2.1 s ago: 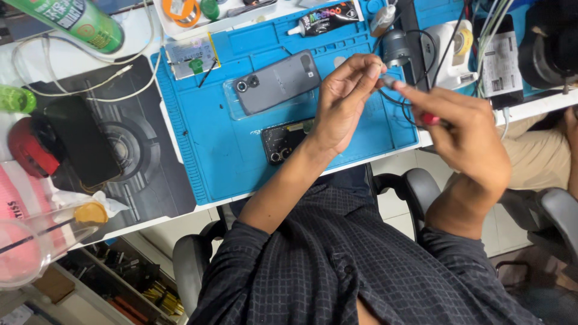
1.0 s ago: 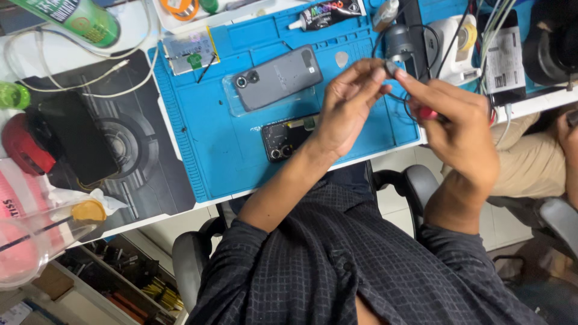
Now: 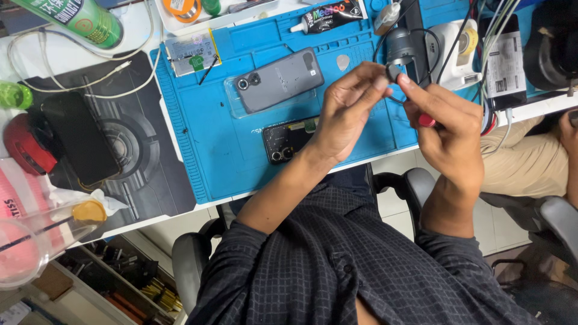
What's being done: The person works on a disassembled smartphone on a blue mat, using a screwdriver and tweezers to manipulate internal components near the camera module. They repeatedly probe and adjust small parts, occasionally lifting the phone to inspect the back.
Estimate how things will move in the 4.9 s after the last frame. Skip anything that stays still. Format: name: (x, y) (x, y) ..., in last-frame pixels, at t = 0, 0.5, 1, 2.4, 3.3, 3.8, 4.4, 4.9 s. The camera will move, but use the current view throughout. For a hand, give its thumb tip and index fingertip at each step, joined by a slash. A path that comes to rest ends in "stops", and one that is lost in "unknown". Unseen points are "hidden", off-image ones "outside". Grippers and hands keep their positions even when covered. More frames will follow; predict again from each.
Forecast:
gray precision screwdriver with red cap: (411, 104) (414, 108) (408, 109) (433, 123) (396, 141) (370, 142) (335, 99) (328, 101)
small dark round magnet: (394, 72) (397, 79) (389, 84) hidden hidden hidden hidden hidden
left hand: (381, 84)/(389, 83) (384, 86)/(391, 83) (385, 90)/(389, 87) (340, 115)/(343, 113) (330, 128)/(331, 127) (315, 124)/(314, 118) (293, 125)/(293, 119) (287, 127)/(291, 122)
right hand: (420, 111)/(405, 76) (423, 116)/(406, 80) (420, 122)/(400, 86) (452, 133)/(400, 93) (425, 166)/(375, 123) (343, 160)/(347, 120) (305, 111)/(372, 58) (298, 116)/(352, 68)

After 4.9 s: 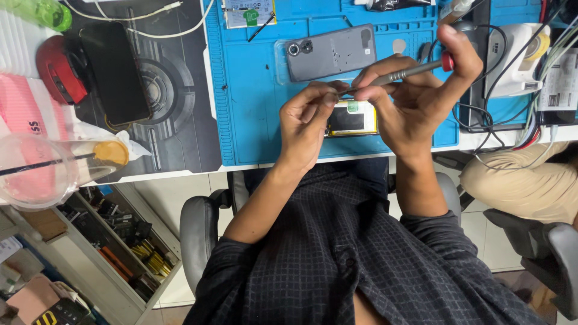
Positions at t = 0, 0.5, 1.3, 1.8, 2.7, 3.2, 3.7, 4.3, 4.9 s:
gray precision screwdriver with red cap: (400, 75) (399, 91) (402, 85) (342, 105) (341, 100) (333, 112) (328, 133) (334, 127) (333, 132)
left hand: (333, 101)/(338, 97) (328, 94)/(334, 89) (308, 101)/(311, 86) (320, 144)/(316, 92) (319, 144)/(317, 97) (319, 143)/(318, 98) (316, 140)/(318, 98) (313, 144)/(314, 92) (313, 145)/(314, 92)
right hand: (357, 88)/(445, 41) (355, 96)/(441, 77) (363, 90)/(453, 57) (328, 120)/(345, 72) (323, 115)/(347, 61) (321, 127)/(332, 88) (319, 152)/(322, 136) (330, 142)/(339, 125) (335, 140)/(333, 135)

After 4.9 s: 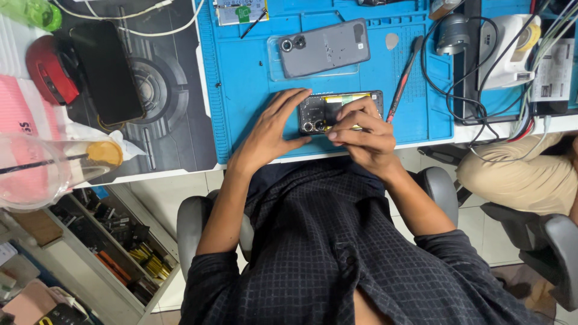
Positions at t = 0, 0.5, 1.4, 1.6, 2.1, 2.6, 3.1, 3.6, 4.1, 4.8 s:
gray precision screwdriver with red cap: (331, 129) (333, 125) (327, 122) (325, 123) (323, 126) (323, 124) (332, 120) (334, 124) (329, 123) (342, 118)
left hand: (310, 143)/(310, 89) (310, 118)/(303, 78) (279, 39)/(280, 29) (283, 49)/(279, 38) (281, 47)/(276, 43) (282, 36)/(276, 33) (288, 77)/(276, 73) (301, 112)/(294, 101) (309, 124)/(303, 109) (311, 126)/(304, 109)
right hand: (332, 136)/(330, 131) (328, 134)/(333, 114) (325, 141)/(330, 119) (325, 131)/(324, 119) (322, 146)/(322, 128) (335, 126)/(323, 115) (344, 118)/(331, 102) (336, 126)/(333, 113) (323, 135)/(330, 113) (349, 116)/(357, 100)

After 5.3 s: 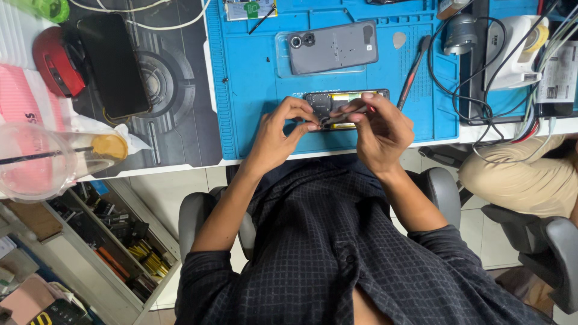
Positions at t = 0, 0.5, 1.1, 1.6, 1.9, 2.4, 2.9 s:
gray precision screwdriver with red cap: (348, 114) (346, 114) (344, 110) (345, 111) (343, 112) (334, 117) (331, 115)
right hand: (352, 111)/(363, 93) (352, 111)/(357, 92) (355, 103)/(358, 81) (357, 105)/(359, 84) (352, 109)/(352, 89) (345, 112)/(336, 99) (340, 111)/(330, 94)

